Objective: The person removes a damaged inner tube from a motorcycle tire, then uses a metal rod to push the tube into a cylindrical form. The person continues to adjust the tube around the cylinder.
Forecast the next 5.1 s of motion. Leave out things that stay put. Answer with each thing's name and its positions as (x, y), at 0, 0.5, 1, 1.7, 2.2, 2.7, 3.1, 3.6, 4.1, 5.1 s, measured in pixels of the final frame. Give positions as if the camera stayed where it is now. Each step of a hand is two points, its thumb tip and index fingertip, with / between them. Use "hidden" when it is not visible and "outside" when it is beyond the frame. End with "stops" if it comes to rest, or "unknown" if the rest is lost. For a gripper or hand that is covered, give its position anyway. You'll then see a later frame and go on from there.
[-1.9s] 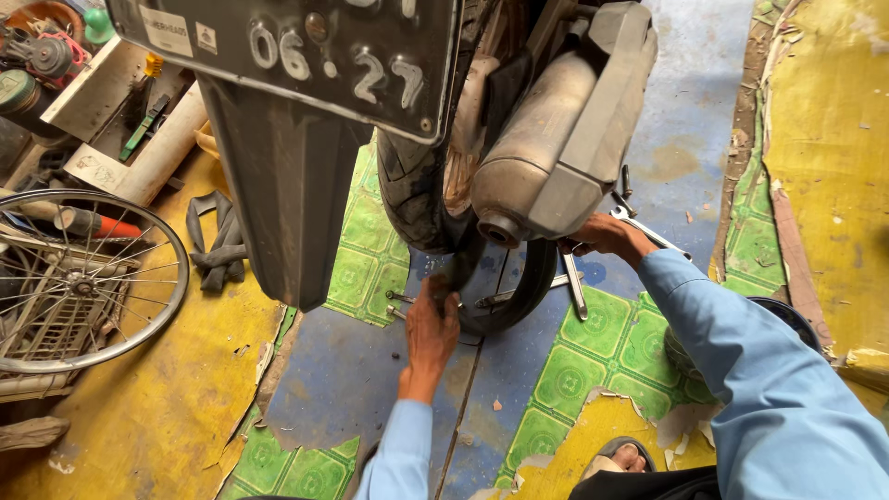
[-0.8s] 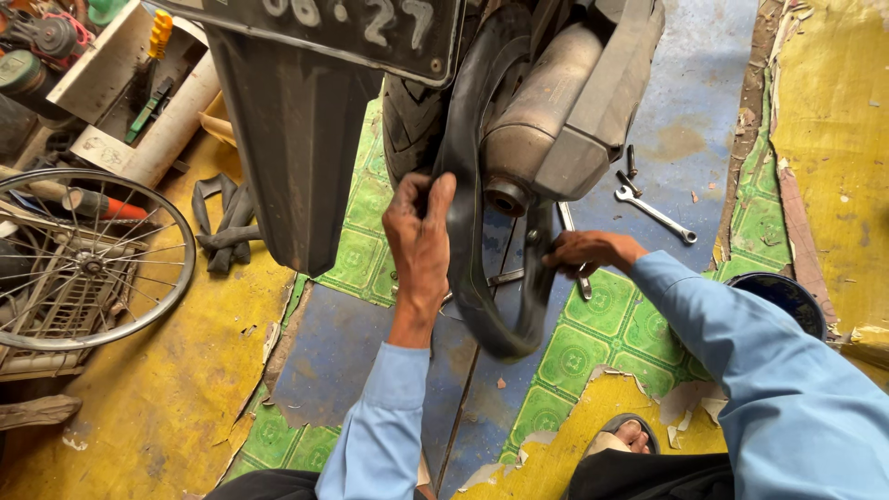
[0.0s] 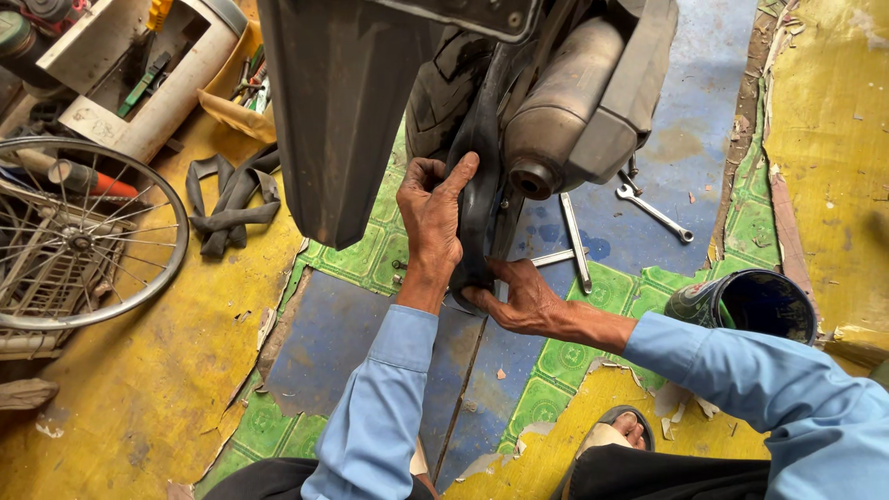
black rubber motorcycle inner tube: (478, 194) (483, 197) (473, 204) (478, 209) (478, 201) (477, 205) (477, 205) (480, 206) (460, 217) (423, 210)
left hand: (471, 160)/(447, 175) (487, 229)/(484, 206) (468, 175)/(466, 167) (469, 228)/(462, 265) (469, 226)/(473, 236) (456, 220)/(471, 223) (459, 209)/(470, 233) (462, 213)/(473, 235) (432, 199)/(449, 210) (443, 209)/(449, 217)
right hand: (469, 296)/(465, 276) (490, 239)/(493, 258) (485, 284)/(483, 263) (482, 208)/(474, 229) (490, 220)/(479, 227) (491, 215)/(476, 227) (477, 252)/(476, 239) (490, 227)/(477, 234) (492, 332)/(474, 265) (488, 270)/(478, 237)

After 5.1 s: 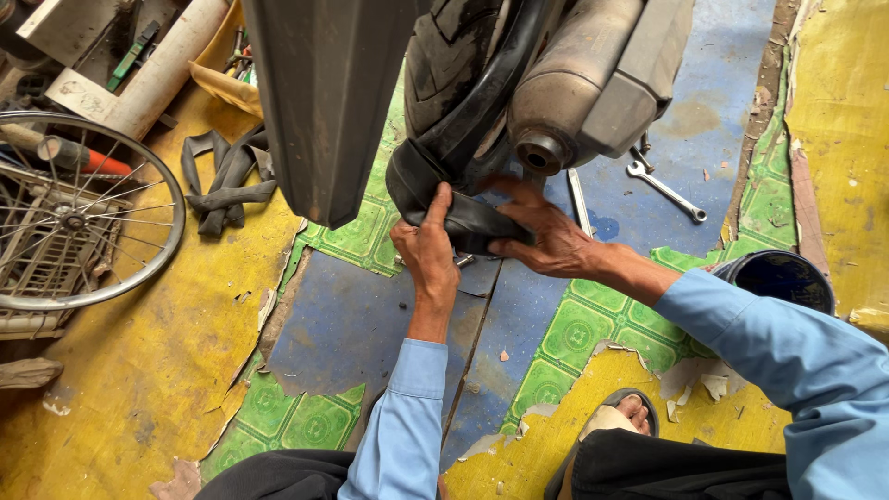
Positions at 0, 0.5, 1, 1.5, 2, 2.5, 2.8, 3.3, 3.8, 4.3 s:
left hand: (445, 186)/(451, 195) (411, 198)/(417, 190) (391, 203)/(407, 197) (441, 196)/(449, 189) (421, 187)/(432, 188) (411, 187)/(423, 193) (407, 194)/(416, 192) (464, 203)/(458, 198) (444, 209)/(452, 206) (458, 232)/(460, 230)
right hand: (492, 251)/(482, 216) (498, 245)/(490, 212) (521, 227)/(524, 224) (524, 207)/(521, 205) (535, 225)/(522, 205) (536, 225)/(534, 215) (539, 226)/(546, 219) (535, 227)/(545, 231) (571, 174)/(541, 190) (574, 139)/(564, 141)

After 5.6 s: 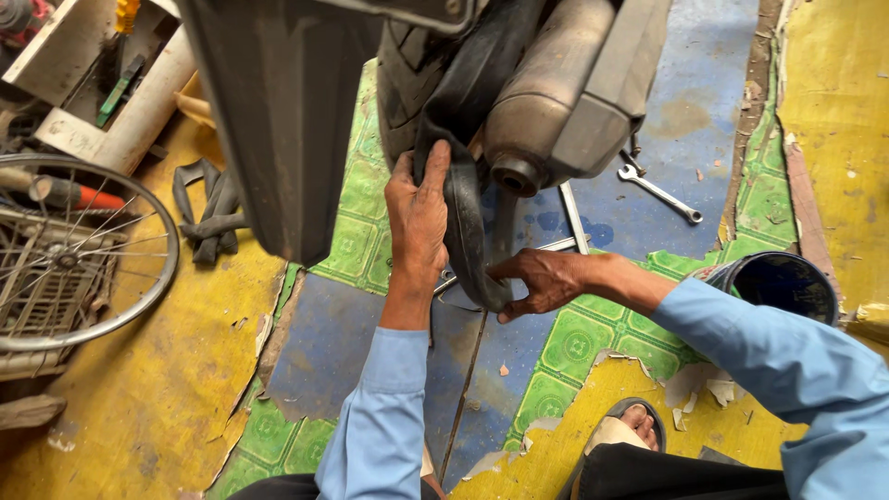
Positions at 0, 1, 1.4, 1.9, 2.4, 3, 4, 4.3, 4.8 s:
black rubber motorcycle inner tube: (461, 187) (458, 206) (461, 207) (445, 226) (435, 212) stops
left hand: (440, 146)/(447, 145) (446, 198)/(455, 202) (442, 198)/(457, 210) (434, 205)/(440, 202) (471, 230)/(472, 230) (429, 214)/(434, 213) (440, 220)/(444, 226) (454, 224)/(461, 229) (458, 226)/(464, 226)
right hand: (505, 314)/(486, 283) (488, 277)/(473, 264) (487, 257)/(485, 266) (492, 302)/(478, 277) (479, 266)/(482, 274) (487, 263)/(483, 262) (489, 257)/(494, 261) (493, 238)/(499, 246) (502, 265)/(494, 237)

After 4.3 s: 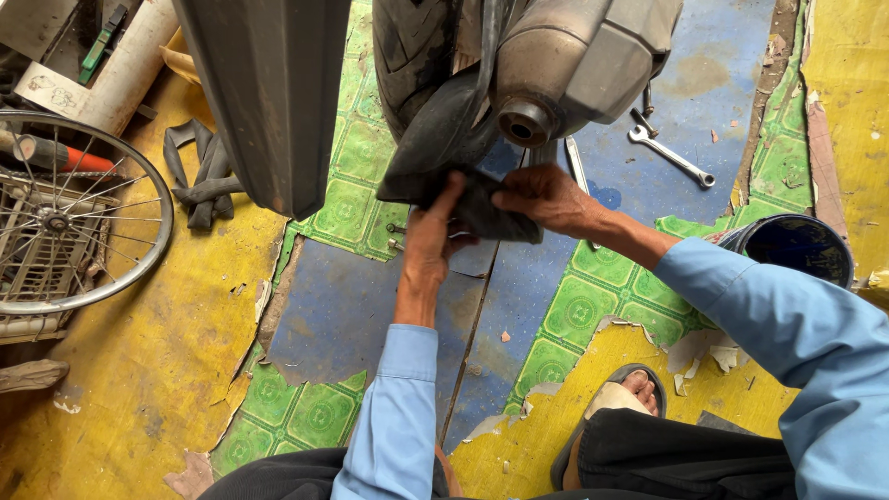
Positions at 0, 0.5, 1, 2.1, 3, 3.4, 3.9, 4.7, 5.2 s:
black rubber motorcycle inner tube: (438, 167) (439, 168) (438, 156) (495, 157) (466, 132) (467, 139) stops
left hand: (456, 185)/(463, 191) (461, 187)/(466, 188) (444, 171)/(399, 152) outside (444, 140)/(443, 182) (447, 131)/(447, 182) (451, 147)/(446, 191) (460, 154)/(462, 167) (456, 167)/(467, 175)
right hand: (497, 200)/(503, 208) (507, 226)/(498, 198) (513, 196)/(523, 200) (489, 215)/(477, 206) (478, 180)/(466, 172) (479, 201)/(476, 192) (496, 175)/(477, 193) (489, 178)/(477, 178) (492, 175)/(475, 169)

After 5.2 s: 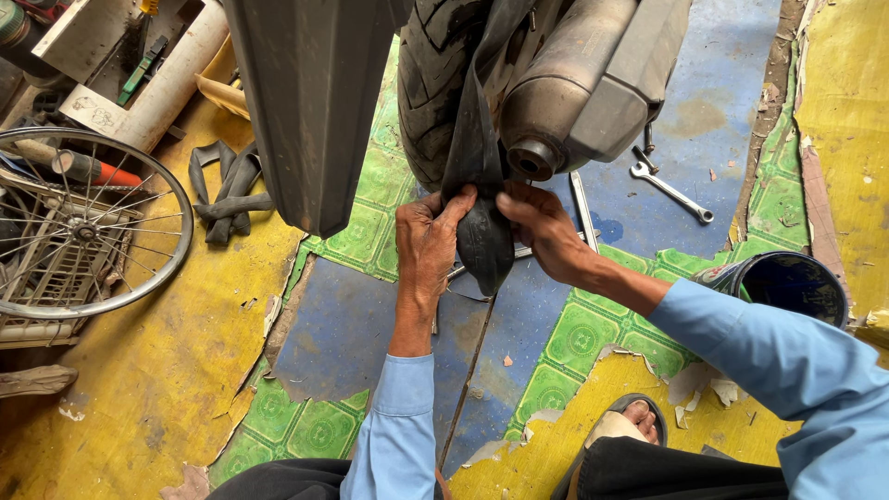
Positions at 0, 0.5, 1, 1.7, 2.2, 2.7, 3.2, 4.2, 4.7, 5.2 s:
black rubber motorcycle inner tube: (475, 169) (473, 169) (471, 174) (461, 197) (454, 183) (452, 182) (440, 177) (410, 185) stops
left hand: (467, 196)/(476, 203) (465, 195)/(470, 219) (462, 196)/(461, 228) (442, 189)/(454, 191) (468, 201)/(473, 216) (431, 188)/(444, 191) (488, 221)/(460, 218) (419, 195)/(425, 190) (417, 198)/(424, 192) (432, 198)/(438, 194)
right hand: (500, 204)/(484, 197) (483, 224)/(501, 193) (493, 227)/(509, 197) (492, 251)/(495, 276) (484, 221)/(475, 240) (493, 254)/(478, 240) (489, 227)/(498, 235) (476, 243)/(468, 226) stops

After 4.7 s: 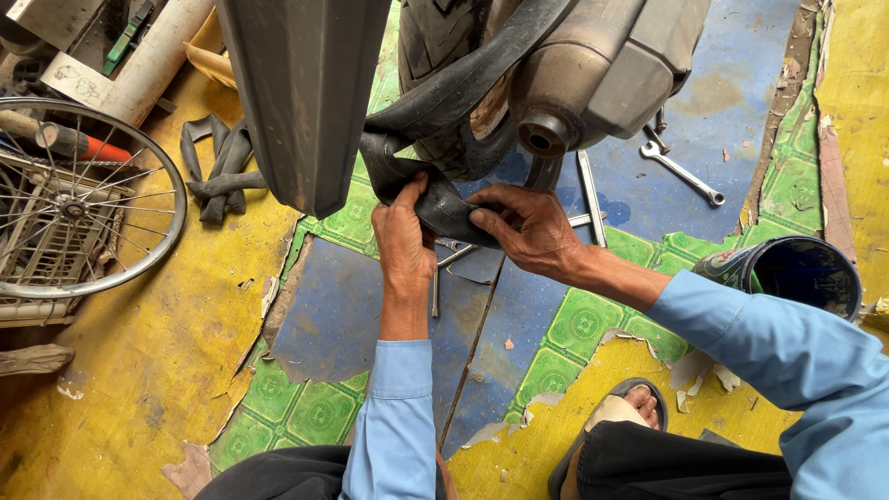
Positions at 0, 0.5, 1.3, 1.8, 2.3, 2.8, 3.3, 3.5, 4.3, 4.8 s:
black rubber motorcycle inner tube: (410, 164) (407, 166) (410, 167) (409, 172) (408, 171) (416, 167) (421, 165) (422, 163) (428, 167) (427, 174)
left hand: (418, 177)/(426, 170) (434, 176)/(441, 172) (435, 180)/(439, 173) (439, 187)/(443, 190) (440, 186)/(446, 182) (446, 193)/(465, 197) (434, 197)/(463, 212) (435, 194)/(460, 216) (440, 200)/(461, 222) (448, 203)/(434, 223)
right hand: (473, 217)/(471, 201) (478, 220)/(475, 207) (481, 220)/(479, 210) (480, 217)/(473, 215) (476, 230)/(475, 220) (478, 191)/(473, 189) (483, 191)/(478, 198) (482, 191)/(476, 197) (478, 214)/(473, 221) (479, 210)/(484, 211)

